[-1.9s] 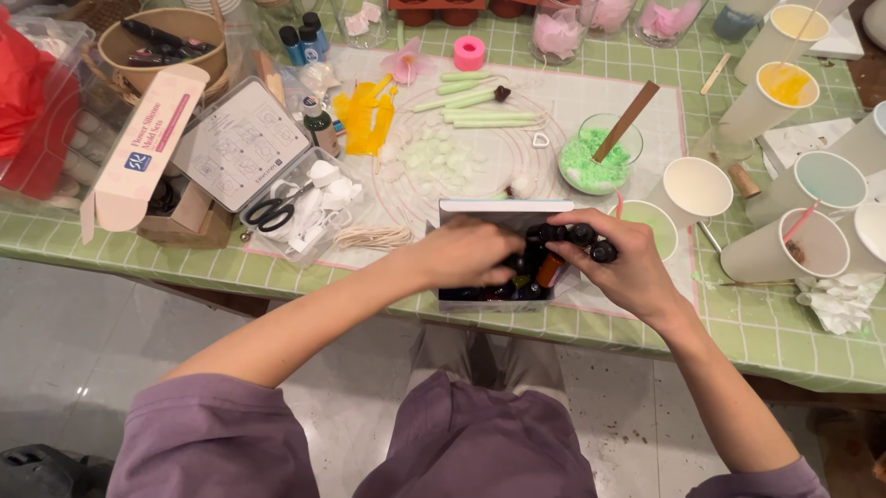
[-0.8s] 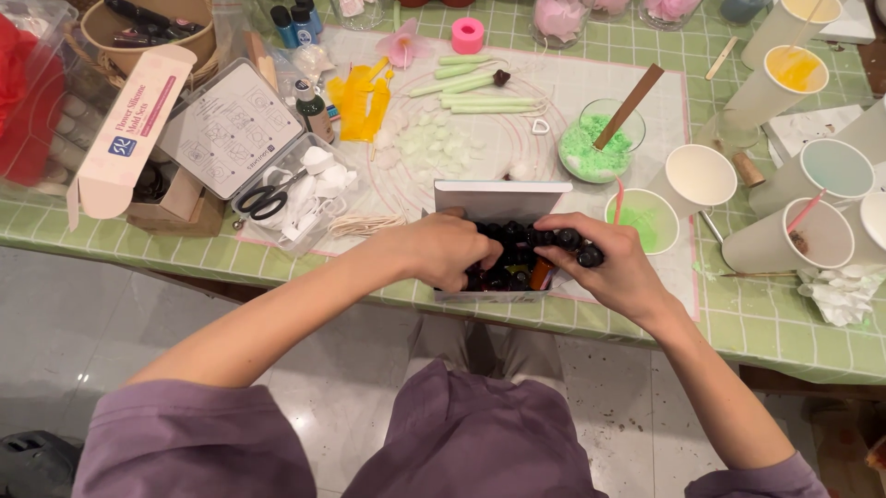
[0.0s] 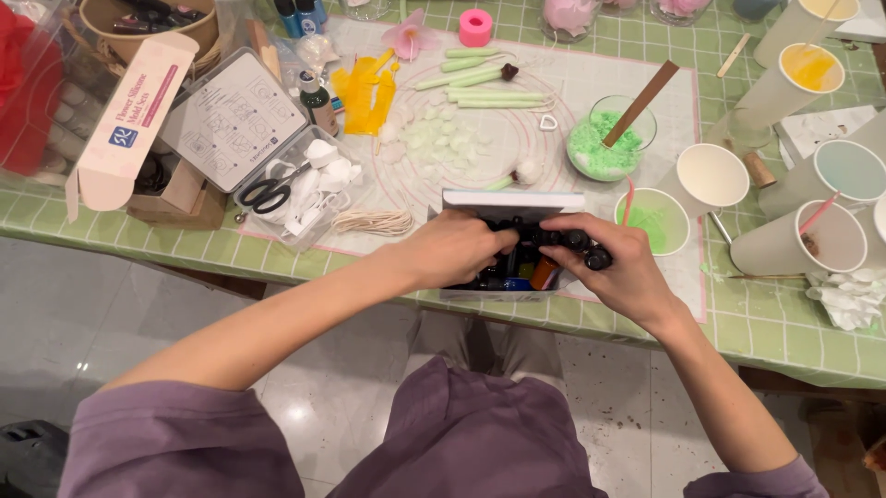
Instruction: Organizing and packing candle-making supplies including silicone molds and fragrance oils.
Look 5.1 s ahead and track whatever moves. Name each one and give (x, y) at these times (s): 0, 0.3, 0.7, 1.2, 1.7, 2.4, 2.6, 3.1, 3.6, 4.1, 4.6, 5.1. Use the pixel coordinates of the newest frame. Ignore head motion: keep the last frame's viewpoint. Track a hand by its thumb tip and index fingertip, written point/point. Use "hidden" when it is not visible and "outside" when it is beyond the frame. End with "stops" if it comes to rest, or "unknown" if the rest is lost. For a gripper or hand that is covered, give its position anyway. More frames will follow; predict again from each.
bunch of dark dropper bottles: (574, 245) (578, 242) (576, 240) (574, 244) (574, 233) (594, 235) (563, 251) (545, 287) (553, 297) (549, 300) (553, 300) (557, 302)
left hand: (485, 262)/(497, 251) (472, 274)/(480, 273) (465, 285)/(459, 286) (466, 287)/(478, 283) (495, 273)/(517, 266) (447, 237)/(456, 229) (463, 263)/(471, 257) (465, 254)/(473, 241) (459, 256)/(472, 245) (455, 262)/(470, 246) (463, 251)/(477, 228) (466, 259)/(481, 239)
right hand: (548, 254)/(547, 225) (550, 252)/(550, 223) (547, 250)/(548, 224) (546, 254)/(547, 227) (549, 243)/(549, 214) (563, 246)/(561, 214) (541, 260)/(533, 228) (534, 282)/(513, 263) (540, 287)/(523, 264) (536, 288)/(519, 267) (534, 288)/(522, 265) (528, 289)/(523, 268)

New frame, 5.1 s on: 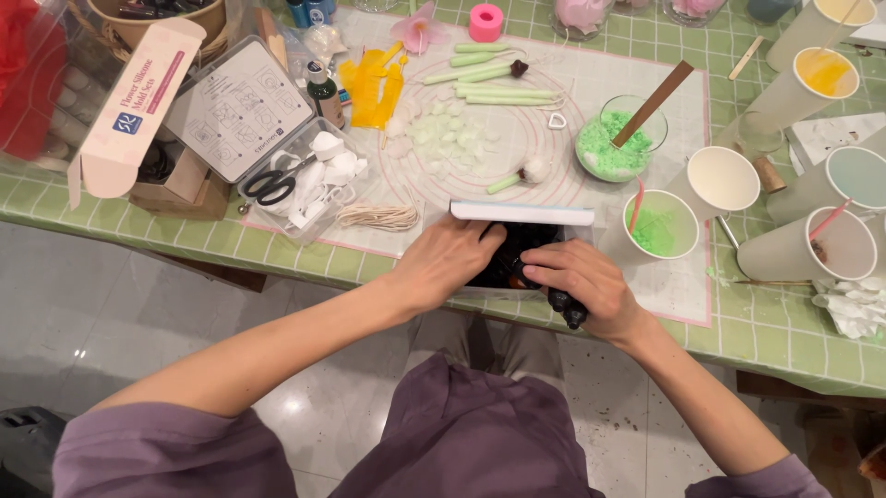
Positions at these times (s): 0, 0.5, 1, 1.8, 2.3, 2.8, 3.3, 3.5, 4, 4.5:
bunch of dark dropper bottles: (565, 302) (598, 261) (587, 265) (557, 267) (586, 260) (558, 267) (535, 278) (533, 268) (528, 257) (522, 258)
left hand: (473, 256)/(489, 235) (460, 277)/(463, 276) (449, 281)/(468, 271) (452, 281)/(486, 263) (465, 278)/(484, 264) (452, 256)/(466, 251) (480, 272)/(499, 227) (484, 276)/(515, 229) (489, 265)/(500, 224) (489, 277)/(499, 242)
right hand: (535, 287)/(532, 267) (566, 259)/(576, 240) (552, 262)/(563, 242) (531, 268)/(538, 249) (556, 255)/(570, 238) (535, 263)/(541, 245) (521, 282)/(514, 257) (518, 285)/(505, 254) (526, 273)/(509, 214) (536, 272)/(511, 211)

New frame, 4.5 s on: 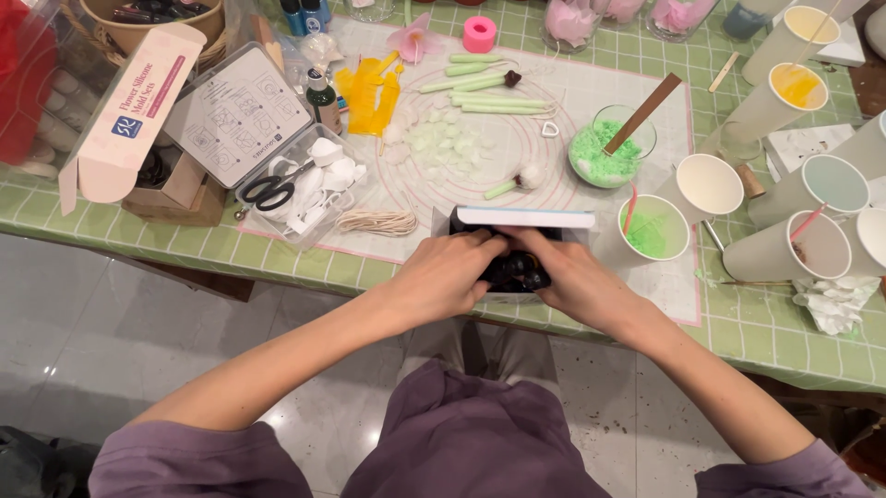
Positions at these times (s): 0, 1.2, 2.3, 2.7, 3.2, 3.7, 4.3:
bunch of dark dropper bottles: (518, 268) (574, 358) (548, 301) (539, 281) (558, 290) (537, 291) (542, 279)
left hand: (485, 287)/(495, 253) (486, 288)/(520, 249) (477, 274)/(492, 239) (488, 275)/(498, 242) (499, 293)/(519, 271) (490, 302)/(510, 290) (491, 297)/(504, 288)
right hand: (531, 282)/(507, 223) (610, 373)/(536, 312) (521, 305)/(521, 292) (531, 303)/(524, 286) (556, 316)/(536, 287) (539, 319)/(515, 295) (539, 304)/(519, 285)

